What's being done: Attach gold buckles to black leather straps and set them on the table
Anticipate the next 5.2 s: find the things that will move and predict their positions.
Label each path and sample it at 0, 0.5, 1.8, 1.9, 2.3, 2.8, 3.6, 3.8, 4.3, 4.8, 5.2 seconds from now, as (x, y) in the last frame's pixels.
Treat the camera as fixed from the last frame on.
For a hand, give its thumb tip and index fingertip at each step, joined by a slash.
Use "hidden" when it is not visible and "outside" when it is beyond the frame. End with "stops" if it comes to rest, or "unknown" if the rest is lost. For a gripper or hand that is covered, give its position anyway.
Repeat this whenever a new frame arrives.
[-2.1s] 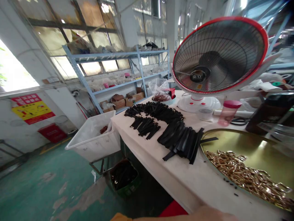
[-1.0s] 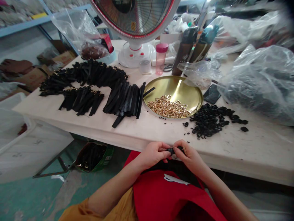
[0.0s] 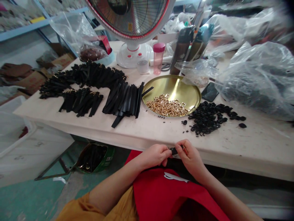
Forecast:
black leather strap with gold buckle: (174, 150) (172, 149) (172, 151) (172, 153) (173, 160) (178, 167) (174, 165) (174, 166) (174, 159) (173, 162) (172, 161)
left hand: (171, 152)/(171, 158) (171, 155)/(169, 159) (170, 154)/(169, 160) (171, 158)/(169, 162) (170, 162)/(168, 167) (175, 168)/(170, 173) (169, 165)/(168, 171) (170, 165)/(167, 172) (171, 162)/(169, 166) (171, 162)/(168, 169) (172, 167)/(168, 174)
right hand: (176, 145)/(176, 148) (176, 143)/(176, 148) (172, 149)/(173, 149) (173, 149)/(174, 149) (173, 156)/(174, 158) (177, 165)/(178, 164) (175, 165)/(176, 165) (173, 164)/(175, 165) (175, 156)/(178, 159) (176, 155)/(173, 155) (174, 159)/(170, 157)

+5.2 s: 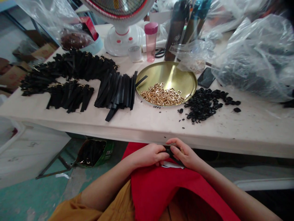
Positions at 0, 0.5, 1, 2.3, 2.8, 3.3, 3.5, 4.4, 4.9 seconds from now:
black leather strap with gold buckle: (169, 150) (169, 151) (169, 152) (170, 153) (170, 149) (159, 118) (157, 117) (161, 115) (161, 115)
left hand: (169, 155)/(165, 162) (168, 156)/(165, 163) (169, 157)/(166, 164) (167, 154)/(166, 159) (168, 149)/(159, 153) (149, 108)/(147, 108) (131, 96)/(129, 95) (175, 133)/(173, 136) (171, 128)/(174, 124)
right hand: (171, 148)/(167, 146) (171, 150)/(167, 145) (175, 152)/(172, 150) (167, 158)/(165, 147) (165, 151)/(165, 148) (168, 121)/(169, 113) (169, 122)/(169, 115) (193, 115)/(190, 115) (194, 100)/(193, 99)

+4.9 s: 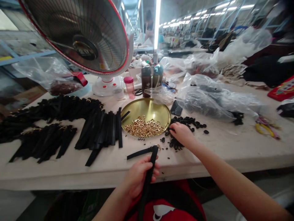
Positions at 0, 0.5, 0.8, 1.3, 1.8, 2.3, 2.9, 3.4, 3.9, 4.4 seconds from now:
plain black leather strap: (148, 180) (142, 177) (141, 177) (139, 173) (140, 205) (154, 177) (156, 168) (141, 156) (137, 153) (145, 157)
small black keeper loop: (169, 129) (159, 157) (159, 163) (159, 165) (160, 168) (160, 170) hidden hidden hidden hidden
gold buckle: hidden hidden hidden hidden hidden hidden hidden hidden (145, 152) (152, 155)
left hand: (153, 166)/(157, 159) (144, 159)/(146, 151) (141, 158)/(144, 151) (126, 155)/(124, 147) (148, 187)/(155, 179) (153, 180)/(155, 190) (148, 172)/(150, 163) (139, 161)/(142, 163) (142, 151)/(142, 156) (144, 163)/(145, 168)
right hand: (171, 130)/(170, 130) (159, 157)/(161, 159) (158, 162)/(160, 163) (149, 191)/(148, 189) (163, 171)/(162, 171) (161, 170)/(161, 166) (153, 171)/(153, 169) (149, 129)/(149, 130) (145, 153)/(147, 154) (153, 156)/(152, 151)

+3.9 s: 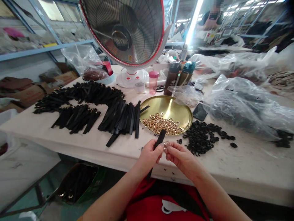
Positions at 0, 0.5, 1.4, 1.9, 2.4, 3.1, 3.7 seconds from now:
plain black leather strap: (158, 145) (164, 151) (163, 165) (164, 163) (163, 164) (166, 162) (167, 161)
gold buckle: (166, 146) (172, 151) (169, 158) (170, 156) (162, 162) (162, 164) (164, 166)
left hand: (163, 145)/(161, 149) (163, 156)/(163, 162) (165, 168)/(165, 172) (163, 168)/(165, 171) (163, 169)/(164, 168) (166, 168)/(164, 172) (165, 167)/(163, 172)
right hand: (167, 147)/(167, 149) (174, 152)/(172, 148) (171, 159)/(169, 152) (170, 161)/(169, 152) (165, 166)/(162, 159) (168, 163)/(167, 167) (167, 164)/(166, 169)

